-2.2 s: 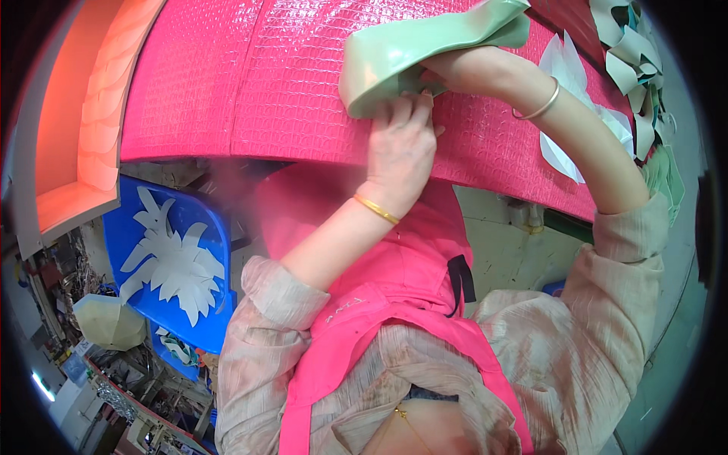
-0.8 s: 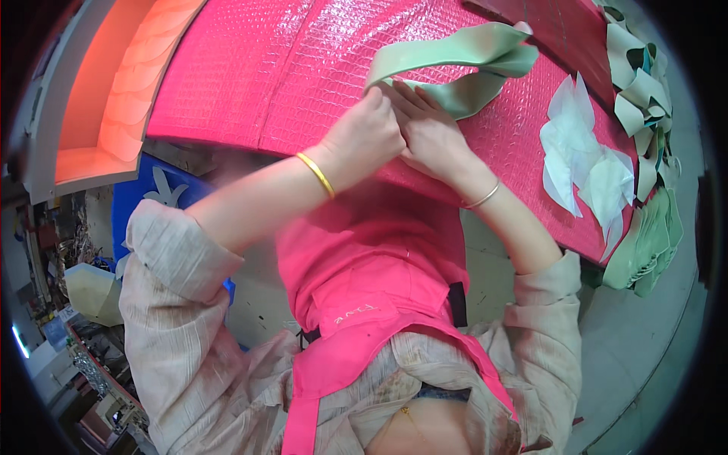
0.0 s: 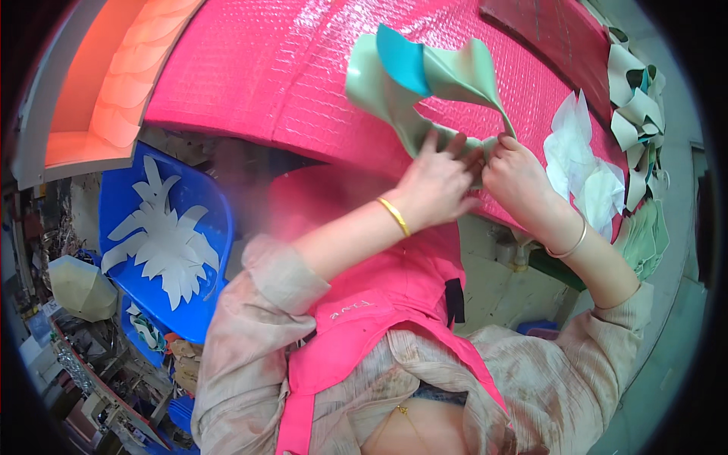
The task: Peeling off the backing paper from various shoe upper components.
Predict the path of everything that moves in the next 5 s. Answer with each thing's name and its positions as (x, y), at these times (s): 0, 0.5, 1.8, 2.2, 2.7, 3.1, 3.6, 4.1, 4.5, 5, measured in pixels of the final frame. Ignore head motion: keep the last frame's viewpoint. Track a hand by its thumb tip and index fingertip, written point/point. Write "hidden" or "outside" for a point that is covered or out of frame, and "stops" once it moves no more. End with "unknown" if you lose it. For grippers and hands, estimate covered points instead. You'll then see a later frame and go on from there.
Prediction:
mint green shoe upper: (427, 85) (447, 52) (429, 79) (427, 116) (451, 140) (431, 169) (422, 118) (428, 136) (435, 148) (440, 149)
left hand: (477, 197)/(481, 163) (437, 142)/(444, 151) (410, 32)/(400, 30) (399, 50)/(385, 54) (438, 108)/(415, 85) (377, 167)/(396, 153) (400, 232)/(392, 211) (417, 187)/(419, 160) (418, 184)/(421, 149) (426, 150)/(425, 121)
right hand: (499, 177)/(503, 179) (472, 113)/(457, 83) (459, 119)/(452, 92) (475, 141)/(476, 133) (479, 128)/(471, 126) (479, 162)/(470, 150) (445, 92)/(441, 86) (432, 93)/(420, 65) (419, 113)/(411, 99) (427, 102)/(422, 85)

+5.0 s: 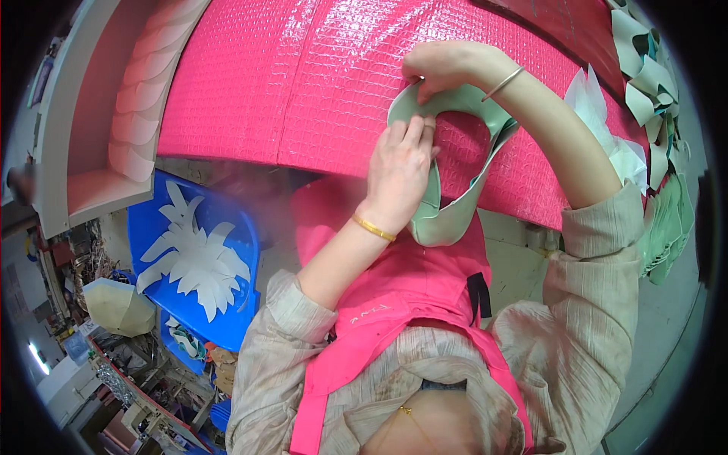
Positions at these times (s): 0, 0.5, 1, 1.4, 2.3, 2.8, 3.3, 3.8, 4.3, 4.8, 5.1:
mint green shoe upper: (449, 148) (464, 141) (468, 139) (488, 141) (496, 160) (495, 156) (506, 147) (514, 145) (520, 154) (479, 157) (479, 159)
left hand: (434, 151)/(429, 121) (440, 136)/(441, 106) (451, 249)/(450, 235) (474, 229)/(481, 215) (471, 169)/(474, 141) (477, 164)/(480, 139) (492, 156)/(495, 134) (494, 149)/(492, 142) (518, 112)/(518, 110) (532, 131)/(528, 118) (530, 108)/(528, 93)
right hand: (430, 100)/(423, 82) (457, 101)/(457, 82) (470, 114)/(457, 98) (489, 127)/(472, 101) (469, 119)/(465, 102) (488, 116)/(477, 99) (506, 118)/(503, 97) (536, 142)/(532, 119) (545, 134)/(538, 122) (529, 165)/(524, 146) (512, 150)/(517, 130)

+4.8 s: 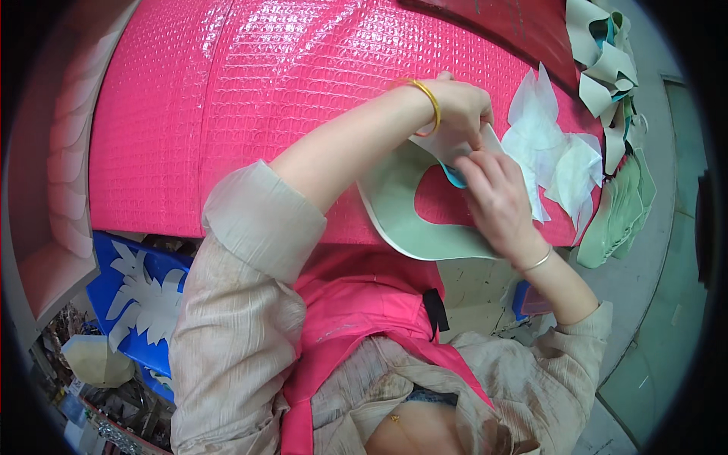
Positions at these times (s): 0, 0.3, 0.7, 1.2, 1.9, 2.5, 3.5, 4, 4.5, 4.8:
mint green shoe upper: (415, 188) (415, 193) (432, 179) (437, 171) (443, 165) (447, 189) (421, 198) (417, 174) (370, 64) (368, 71)
left hand: (475, 150)/(470, 133) (473, 129)/(470, 110) (415, 205)/(416, 171) (428, 186)/(429, 157) (434, 187)/(445, 159) (446, 200)/(457, 184) (411, 190)/(427, 162) (335, 61)/(324, 26) outside unknown
right hand: (472, 194)/(466, 175) (452, 179)/(458, 158) (441, 146)/(454, 131) (440, 135)/(460, 125) (462, 156)/(463, 121) (491, 221)/(497, 174) (432, 216)/(431, 165) (455, 158)/(451, 131) (420, 42)/(414, 29) (422, 52)/(411, 46)

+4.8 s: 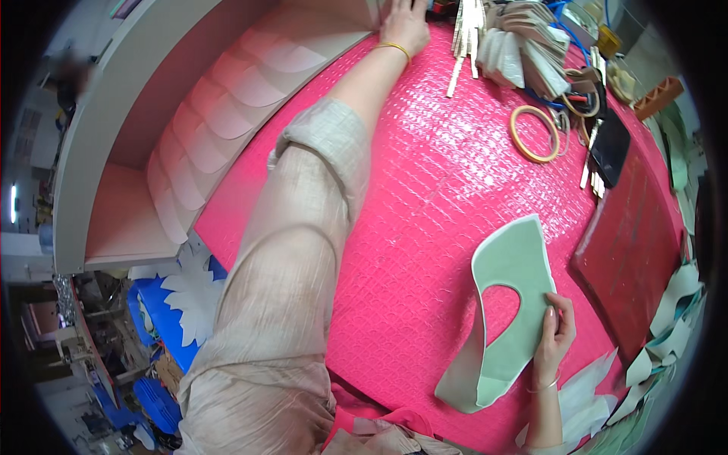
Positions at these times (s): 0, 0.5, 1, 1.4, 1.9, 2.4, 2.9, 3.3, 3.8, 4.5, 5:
mint green shoe upper: (506, 296) (507, 291) (490, 334) (473, 349) (475, 333) (515, 355) (414, 346) (418, 353) (411, 365) (438, 376) (457, 405)
left hand: (420, 20)/outside (547, 196)/(554, 180) (435, 374)/(435, 359) (412, 372)/(428, 354) (438, 379)/(450, 362) (474, 379)/(492, 356) (390, 337)/(407, 323) (383, 314)/(404, 316) (387, 342)/(405, 343) (474, 331)/(473, 324) (488, 392)/(495, 371)
right hand: (550, 310)/(548, 298) (549, 301)/(545, 288) (523, 356)/(522, 341) (469, 387)/(478, 369) (516, 342)/(518, 313) (534, 401)/(564, 368) (413, 391)/(429, 368) (400, 387)/(420, 389) (403, 380)/(424, 390) (411, 414)/(419, 420) outside/(504, 452)

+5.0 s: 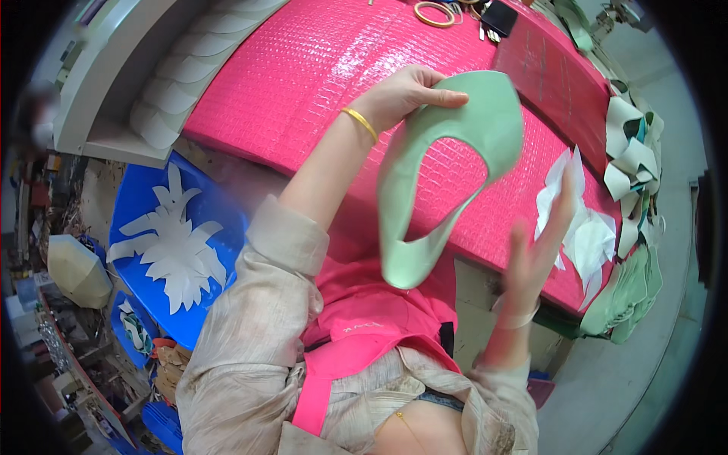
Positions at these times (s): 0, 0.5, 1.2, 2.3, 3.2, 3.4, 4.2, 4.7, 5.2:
mint green shoe upper: (455, 154) (495, 143) (493, 169) (462, 141) (692, 278) (650, 286) stops
cream shoe upper with green heel lining: hidden hidden hidden (618, 187) (618, 187) (618, 187) (616, 181) (544, 73) (582, 86)
tangled bunch of cream shoe uppers: (631, 142) (631, 142) (631, 142) (631, 142) (631, 142) (631, 142) (631, 142) (614, 85) (617, 97)
left hand: (465, 104)/(465, 107) (490, 167)/(482, 178) (445, 227)/(442, 229) (450, 198)/(463, 180) (334, 170)/(341, 141) (332, 170)/(343, 141) (342, 183)/(354, 145) (365, 175)/(377, 140) (554, 109)/(573, 90)
right hand: (498, 215)/(526, 176) (522, 121)/(506, 119) (524, 114)/(512, 127) (497, 239)/(499, 210) (660, 279)/(663, 277) (635, 284)/(635, 285) (624, 173)/(628, 182) (532, 71)/(536, 65) (597, 95)/(603, 89)

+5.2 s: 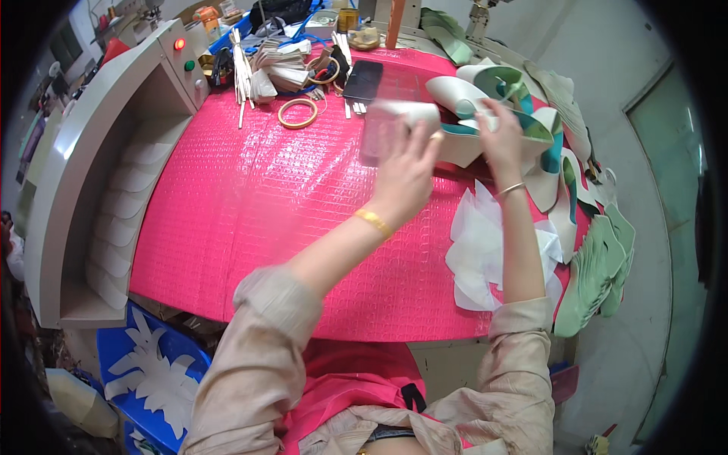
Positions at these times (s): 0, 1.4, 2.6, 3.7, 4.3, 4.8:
cream shoe upper with green heel lining: (438, 131) (308, 238) (328, 300) (373, 307) (344, 278) (344, 278)
tangled bunch of cream shoe uppers: (495, 105) (539, 171) stops
left hand: (422, 167)/(436, 136) (335, 278)/(337, 272) (305, 278)/(315, 254) (344, 304)/(351, 282) (374, 195)/(379, 168) (462, 206)/(459, 205)
right hand: (472, 117)/(477, 105) (358, 254)/(352, 250) (376, 343)/(366, 302) (407, 292)/(397, 286) (481, 229)/(487, 220) (466, 218)/(473, 210)

